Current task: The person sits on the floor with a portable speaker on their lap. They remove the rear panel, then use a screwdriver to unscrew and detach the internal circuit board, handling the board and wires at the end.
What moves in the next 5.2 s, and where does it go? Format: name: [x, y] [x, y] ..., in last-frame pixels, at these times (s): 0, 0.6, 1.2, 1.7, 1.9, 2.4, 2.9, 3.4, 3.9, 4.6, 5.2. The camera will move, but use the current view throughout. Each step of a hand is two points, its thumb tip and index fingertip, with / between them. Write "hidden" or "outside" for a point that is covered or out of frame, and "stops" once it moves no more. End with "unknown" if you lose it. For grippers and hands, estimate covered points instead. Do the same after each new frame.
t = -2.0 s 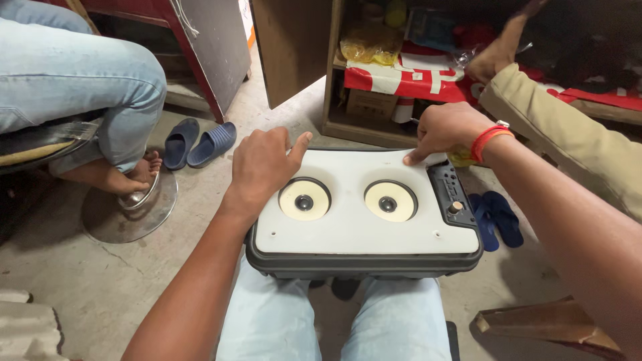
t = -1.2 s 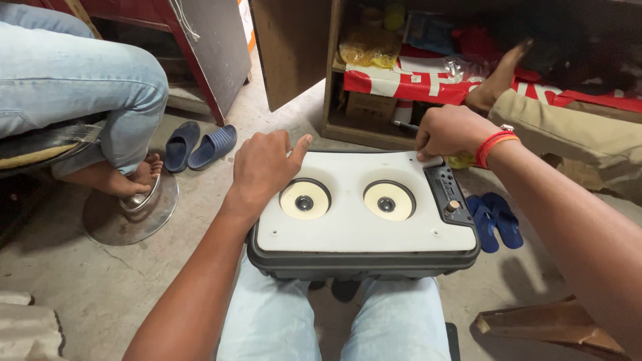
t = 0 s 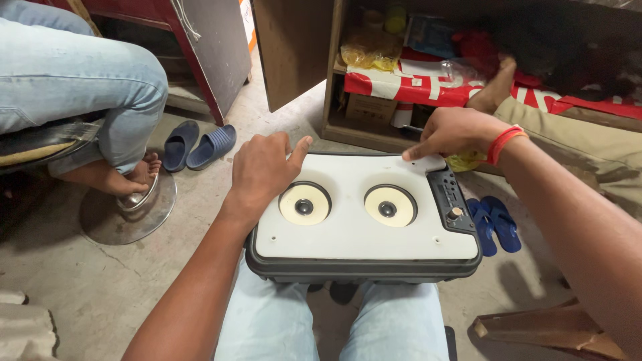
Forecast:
white speaker panel with two holes: [358, 208] [357, 207] [358, 208] [358, 207] [357, 207] [359, 209] [357, 210] [358, 208] [358, 207] [368, 194] [363, 196]
thin black screwdriver-like tool: [412, 127] [413, 129] [413, 135] [416, 127] [416, 125] [417, 135] [421, 129] [418, 127] hidden hidden [445, 127]
left hand: [309, 142]/[284, 160] [308, 142]/[285, 157] [307, 142]/[284, 158] [308, 143]/[284, 157] [306, 142]/[283, 157] [306, 141]/[284, 157] [307, 141]/[283, 156] [309, 141]/[285, 158] [308, 142]/[284, 158] [309, 143]/[284, 157] [285, 132]/[289, 151]
right hand: [398, 165]/[424, 155] [403, 153]/[413, 151] [405, 169]/[423, 161] [415, 156]/[420, 152] [410, 166]/[421, 158] [403, 165]/[424, 162] [411, 157]/[431, 157] [417, 167]/[419, 158] [415, 161]/[418, 161] [420, 122]/[421, 128] [432, 138]/[423, 136]

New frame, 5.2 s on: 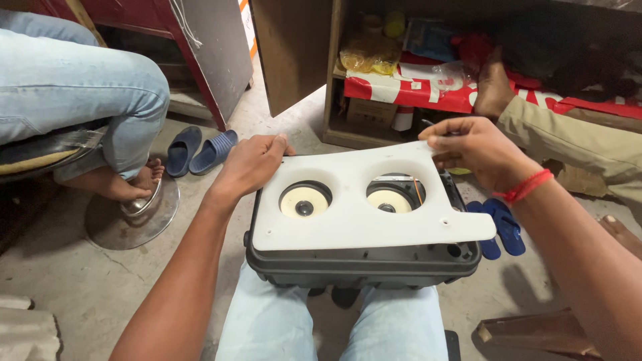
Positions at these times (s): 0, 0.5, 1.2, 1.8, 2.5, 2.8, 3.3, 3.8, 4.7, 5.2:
black portable speaker: [362, 223] [363, 223] [368, 228] [368, 226] [363, 224] [357, 224] [346, 222] [351, 219] [353, 224] [356, 202]
white speaker panel with two holes: [361, 199] [358, 207] [369, 184] [367, 106] [509, 131] [501, 257] [474, 338] outside [447, 330] [447, 330]
thin black screwdriver-like tool: [441, 128] [450, 140] hidden hidden hidden [527, 226] [470, 336] [477, 302] [492, 226] [507, 234]
left hand: [283, 136]/[288, 154] [265, 129]/[288, 151] [275, 133]/[292, 151] [265, 132]/[296, 144] [285, 143]/[292, 156] [303, 164]/[286, 154] [291, 160]/[279, 150] [294, 158]/[283, 149] [281, 154]/[280, 159] [279, 126]/[280, 121]
right hand: [428, 140]/[419, 137] [433, 158]/[428, 151] [441, 106]/[436, 99] [420, 31]/[419, 31] [588, 130]/[575, 122] [499, 225]/[500, 224] [451, 340]/[454, 336] [480, 308]/[484, 304] [503, 218]/[472, 202] [512, 215]/[479, 189]

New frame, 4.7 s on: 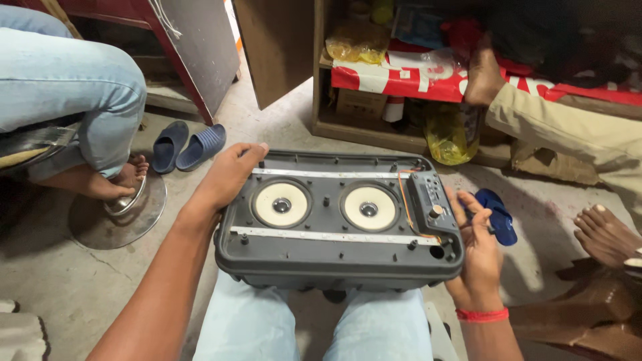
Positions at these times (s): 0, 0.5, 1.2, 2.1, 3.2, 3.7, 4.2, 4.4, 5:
black portable speaker: [340, 221] [342, 199] [339, 209] [343, 211] stops
thin black screwdriver-like tool: [480, 219] [494, 227] [471, 228] [477, 221] [468, 134] [484, 128] [470, 145] [480, 141] [471, 150]
left hand: [264, 150]/[265, 155] [260, 121]/[261, 116] [239, 137]/[261, 133] [256, 138]/[264, 137] [275, 125]/[267, 147] [278, 127]/[271, 146] stops
right hand: [490, 210]/[459, 195] [498, 208]/[466, 183] [473, 212]/[451, 194] [474, 201]/[455, 187] [453, 119]/[465, 119] [466, 114]/[467, 128] [458, 131]/[456, 148] [469, 124]/[468, 141] [460, 137]/[458, 150]

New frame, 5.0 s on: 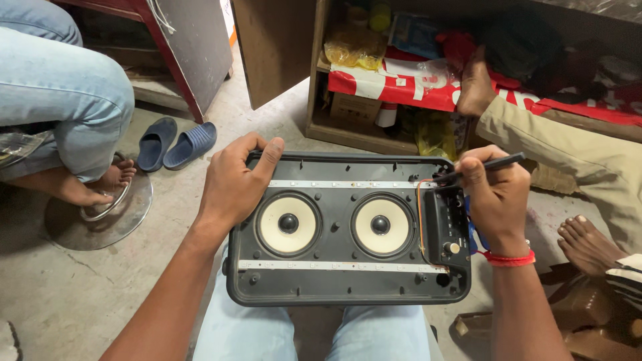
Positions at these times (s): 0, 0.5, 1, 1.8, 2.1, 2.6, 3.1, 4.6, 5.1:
thin black screwdriver-like tool: [475, 169] [475, 169] [495, 167] [489, 172] [477, 178] [473, 174] [504, 158] [448, 145] [438, 151]
right hand: [465, 156]/[462, 168] [465, 157]/[463, 170] [493, 146]/[481, 163] [479, 156]/[472, 170] [467, 169]/[461, 175] [467, 162]/[459, 173] [508, 162]/[489, 152] [437, 179]/[440, 169] [449, 176]/[438, 175]

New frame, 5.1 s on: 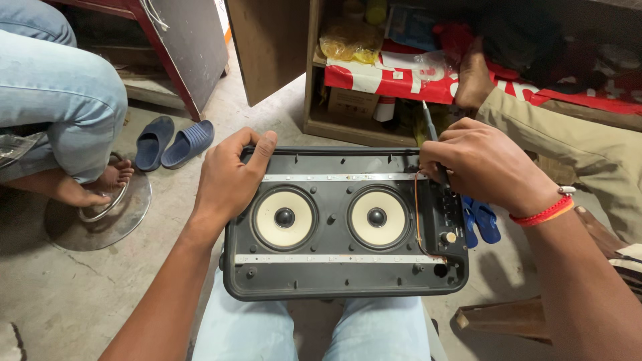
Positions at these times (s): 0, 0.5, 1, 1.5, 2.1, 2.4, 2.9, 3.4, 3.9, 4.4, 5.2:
thin black screwdriver-like tool: [435, 143] [447, 140] [460, 135] [429, 155] [470, 147] [575, 141] [547, 149] [579, 134] [425, 187] [447, 129] [560, 113]
right hand: [447, 168]/[436, 167] [439, 172]/[447, 168] [444, 175]/[444, 164] [424, 197]/[426, 182] [443, 187]/[464, 178] [526, 171]/[548, 169] [520, 171]/[528, 160] [532, 152]/[543, 161] [423, 218]/[421, 213] [434, 167]/[419, 160] [520, 129]/[537, 133]

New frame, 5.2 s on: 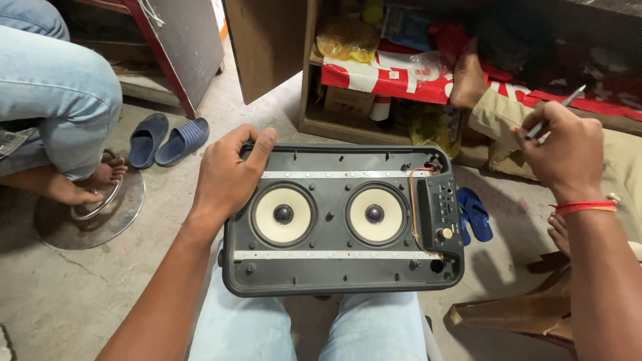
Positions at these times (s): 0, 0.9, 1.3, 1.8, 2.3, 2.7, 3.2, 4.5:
thin black screwdriver-like tool: [554, 113] [424, 139] [424, 139] [428, 135] [449, 136] [429, 164] [425, 167] [438, 196]
right hand: [515, 128]/[531, 133] [441, 165]/[424, 161] [444, 167]/[423, 160] [428, 175]/[426, 161] [432, 179]/[432, 167] [421, 201]/[422, 181] [424, 196]/[421, 189] [419, 240]/[426, 218]

